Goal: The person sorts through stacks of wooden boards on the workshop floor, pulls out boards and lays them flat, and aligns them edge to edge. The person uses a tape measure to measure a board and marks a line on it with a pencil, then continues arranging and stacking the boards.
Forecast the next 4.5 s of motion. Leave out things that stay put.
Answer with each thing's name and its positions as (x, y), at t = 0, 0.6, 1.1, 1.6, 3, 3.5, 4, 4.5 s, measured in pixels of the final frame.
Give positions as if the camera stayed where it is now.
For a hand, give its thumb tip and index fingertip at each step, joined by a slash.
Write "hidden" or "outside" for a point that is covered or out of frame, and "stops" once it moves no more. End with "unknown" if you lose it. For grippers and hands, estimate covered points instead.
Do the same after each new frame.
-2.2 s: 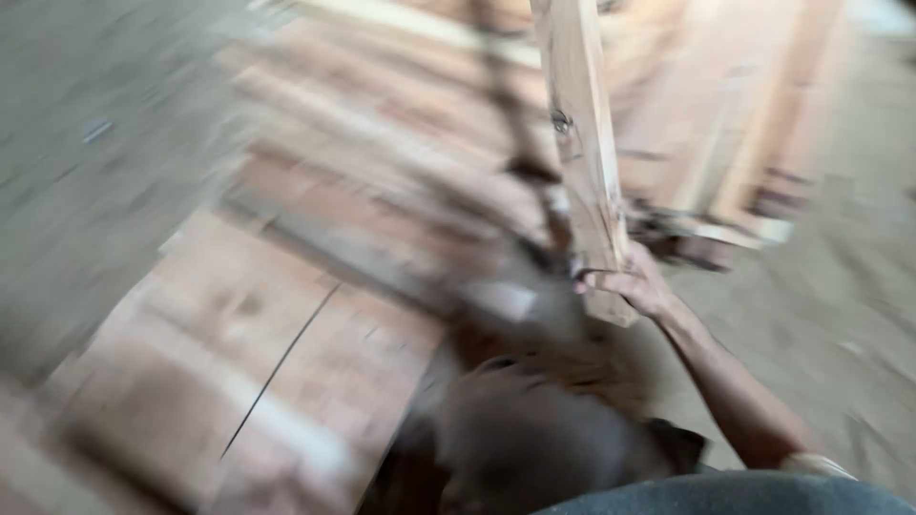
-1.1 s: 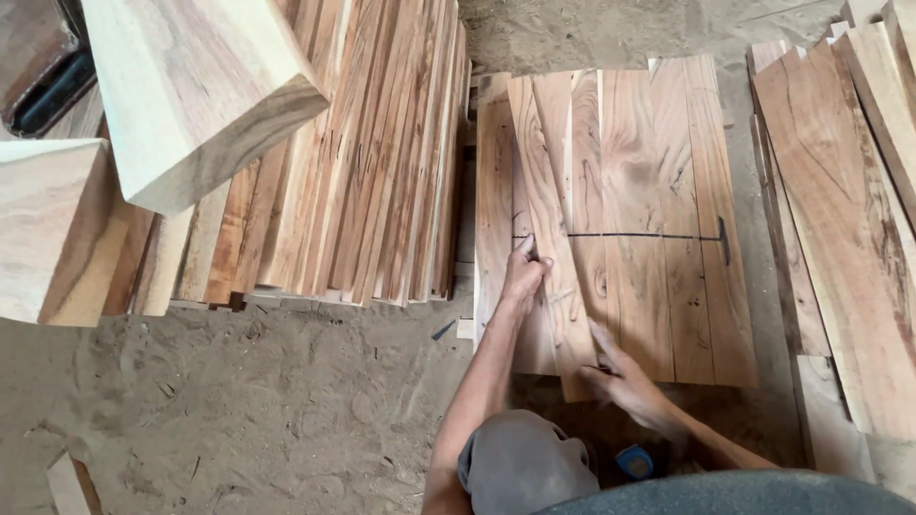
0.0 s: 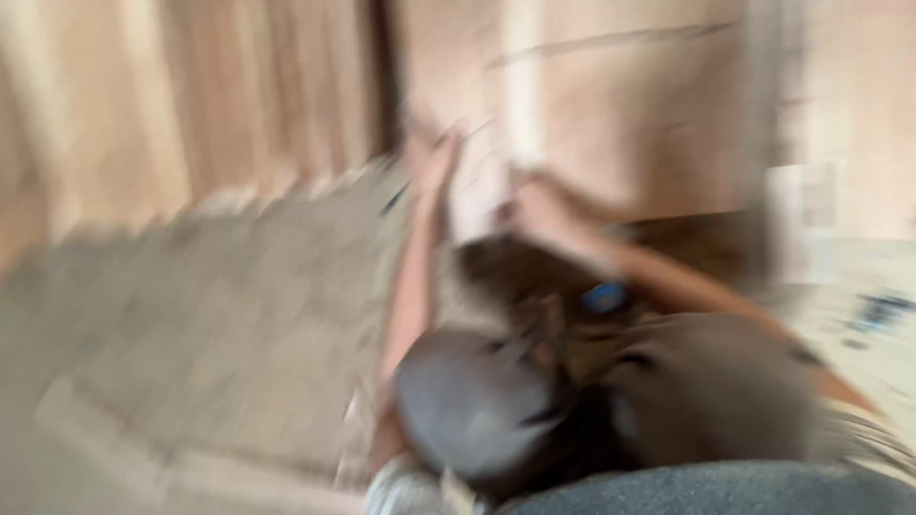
wooden board with dark swirling grain: (465, 86) (452, 57) stops
narrow pale pink board: hidden outside outside (597, 9) (505, 98) (492, 39) stops
left hand: (457, 130)/(406, 92) (463, 128)/(397, 96) (465, 126)/(404, 93) (476, 129)/(412, 96) (482, 134)/(414, 96) (480, 163)/(417, 112) (480, 244)/(441, 186) (474, 212)/(413, 154)
right hand: (495, 215)/(503, 158) (864, 153)/outside outside (602, 184)/(624, 143) (537, 201)/(541, 139) (518, 215)/(534, 144) (509, 240)/(516, 165) (506, 213)/(524, 143)

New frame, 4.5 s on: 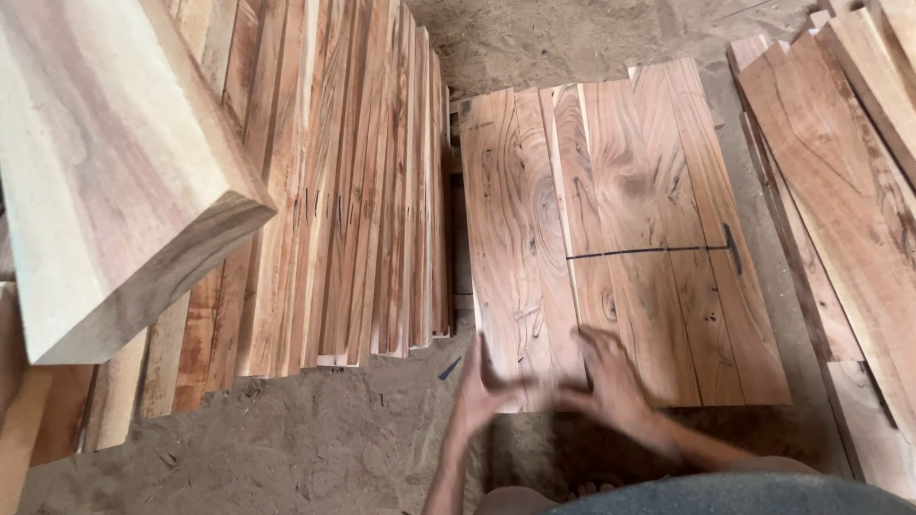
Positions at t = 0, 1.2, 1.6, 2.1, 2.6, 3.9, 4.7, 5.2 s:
reddish board with a pale edge: (847, 229) (847, 229) (847, 229) (851, 229) (821, 249) (720, 284) (600, 252) (592, 253)
left hand: (527, 384)/(472, 326) (519, 226)/(457, 200) (509, 221)/(456, 196) (522, 297)/(461, 279) (525, 304)/(472, 286) (621, 275)/(636, 228) (620, 417)/(587, 350) (596, 435)/(593, 389)
right hand: (558, 387)/(573, 324) (524, 235)/(558, 190) (533, 238)/(547, 227) (855, 382)/outside (849, 348)/(898, 325) (858, 337)/(887, 307) (607, 250)/(607, 232) (591, 260)/(606, 243)

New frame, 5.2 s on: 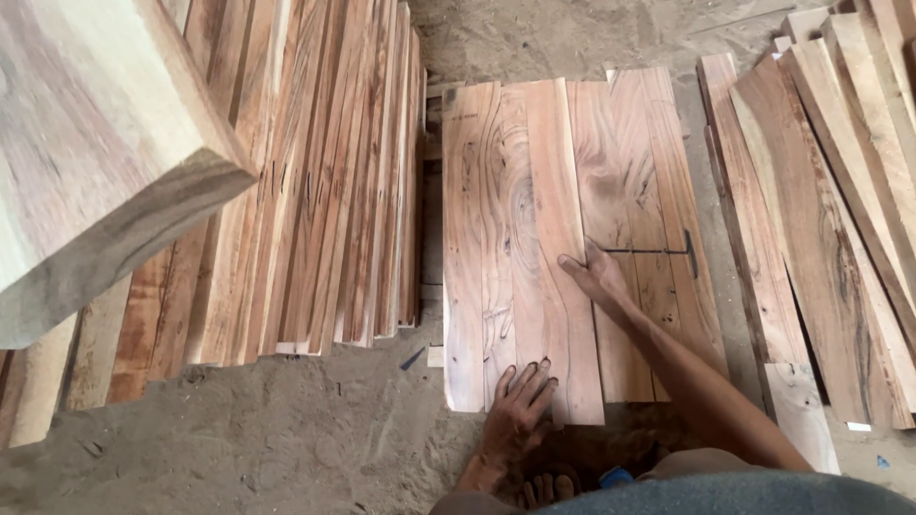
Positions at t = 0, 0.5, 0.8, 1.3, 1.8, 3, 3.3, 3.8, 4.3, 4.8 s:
reddish board with a pale edge: (561, 250) (560, 245) (562, 240) (561, 246) (560, 240) (555, 243) (555, 248) (565, 304) stops
left hand: (552, 427)/(553, 383) (548, 414)/(552, 382) (544, 415)/(552, 383) (530, 416)/(540, 374) (503, 309)/(435, 278) (504, 190)/(430, 177) (505, 188)/(431, 178) (470, 274)/(443, 245) (474, 325)/(435, 284) (474, 318)/(435, 280)
right hand: (559, 257)/(574, 241) (548, 260)/(584, 242) (544, 267)/(588, 232) (548, 289)/(588, 250) (522, 247)/(582, 215) (526, 226)/(578, 197) (527, 229)/(581, 199) (559, 334)/(584, 275) (548, 429)/(582, 350) (549, 423)/(580, 346)

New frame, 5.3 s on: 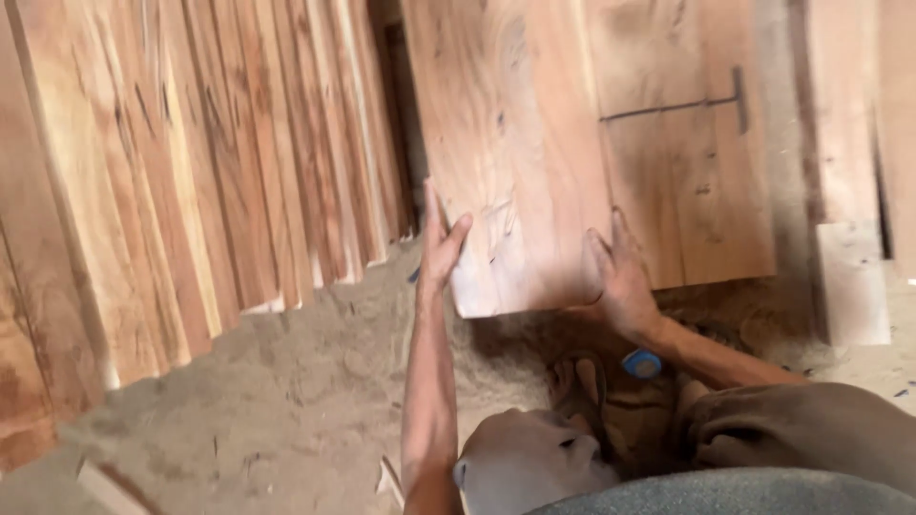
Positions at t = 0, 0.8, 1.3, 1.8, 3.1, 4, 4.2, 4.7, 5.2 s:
tan board with dark knots: outside outside outside outside (623, 110) (612, 98) (622, 111) stops
narrow pinkish-brown board: (842, 93) (842, 93) (842, 93) (842, 93) (842, 93) (842, 93) (842, 93) (818, 53) (894, 54)
left hand: (469, 219)/(429, 182) (450, 216)/(418, 196) (453, 200)/(419, 179) (449, 212)/(421, 190) (467, 216)/(430, 196) (457, 219)/(425, 200) stops
right hand: (565, 307)/(593, 231) (878, 242)/outside outside outside (624, 238)/(653, 206) (604, 240)/(646, 199) (661, 220)/(674, 199) (770, 184)/(830, 153) outside/(833, 141)

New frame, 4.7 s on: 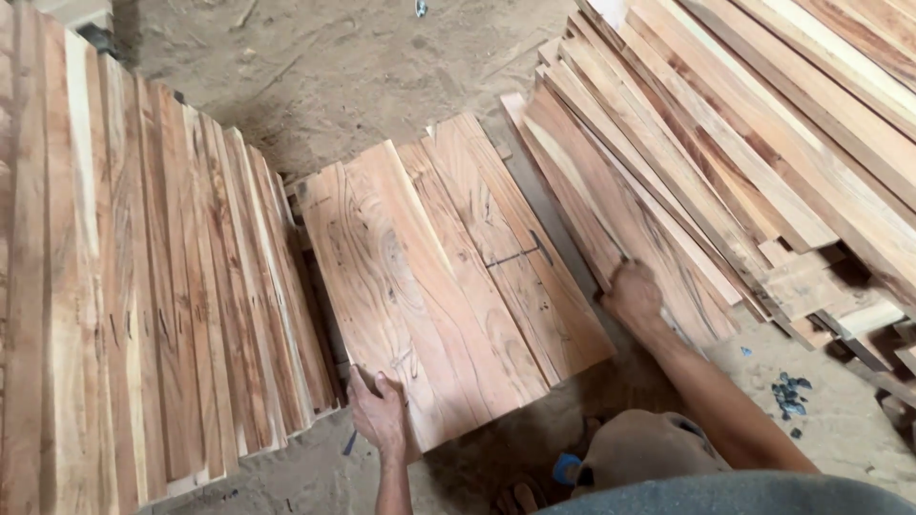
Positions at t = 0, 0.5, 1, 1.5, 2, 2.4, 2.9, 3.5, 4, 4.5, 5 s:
narrow pinkish-brown board: (575, 215) (595, 209) (534, 209) (495, 257) (515, 298) (514, 293) (503, 298) (500, 282) (500, 304) (494, 269) (499, 238)
left hand: (380, 375)/(349, 367) (377, 378)/(348, 369) (380, 376)/(352, 369) (379, 374)/(351, 367) (378, 381)/(348, 371) (379, 381)/(348, 373) (513, 401)/(488, 378) (537, 412)/(511, 387) (514, 428)/(476, 386) (429, 478)/(385, 458) (420, 466)/(371, 443)
right hand: (606, 297)/(629, 268) (657, 259)/(614, 259) (584, 318)/(595, 286) (532, 360)/(552, 323) (561, 343)/(560, 324) (552, 336)/(552, 316) (561, 402)/(565, 340) (562, 406)/(569, 350) (573, 404)/(582, 352) (558, 405)/(570, 347) (551, 404)/(560, 341)

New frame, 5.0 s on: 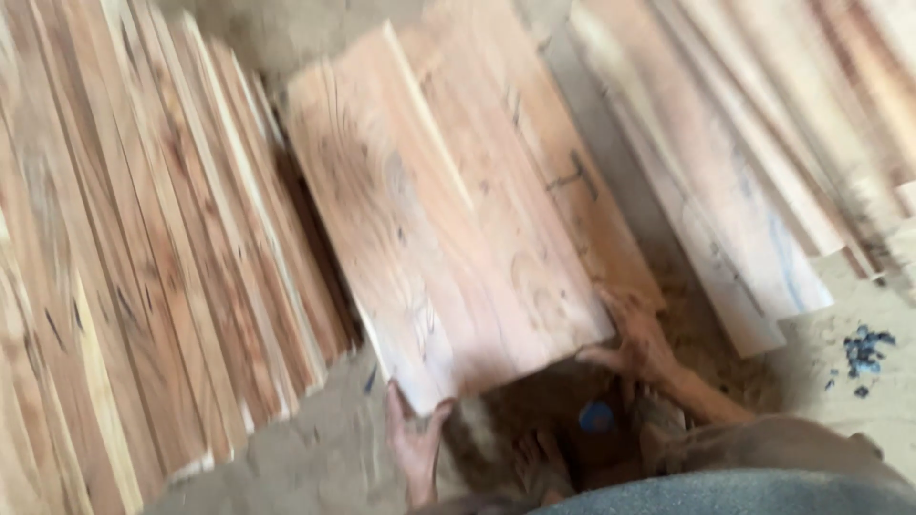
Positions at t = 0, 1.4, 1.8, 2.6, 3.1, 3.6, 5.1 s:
narrow pinkish-brown board: (537, 193) (560, 225) stops
wide brown board with cream sapwood: (708, 157) (686, 167) (677, 155) (571, 163) (582, 179) (595, 233) (584, 200)
left hand: (441, 402)/(390, 381) (427, 339)/(367, 338) (429, 340)/(370, 340) (432, 337)/(374, 337) (430, 344)/(373, 344) (433, 347)/(371, 349) (491, 385)/(476, 368)
right hand: (581, 352)/(597, 286) (749, 269)/(756, 247) (748, 243)/(727, 249) (630, 246)/(633, 231) (624, 257)/(628, 237) (620, 263)/(637, 235) (598, 428)/(578, 402)

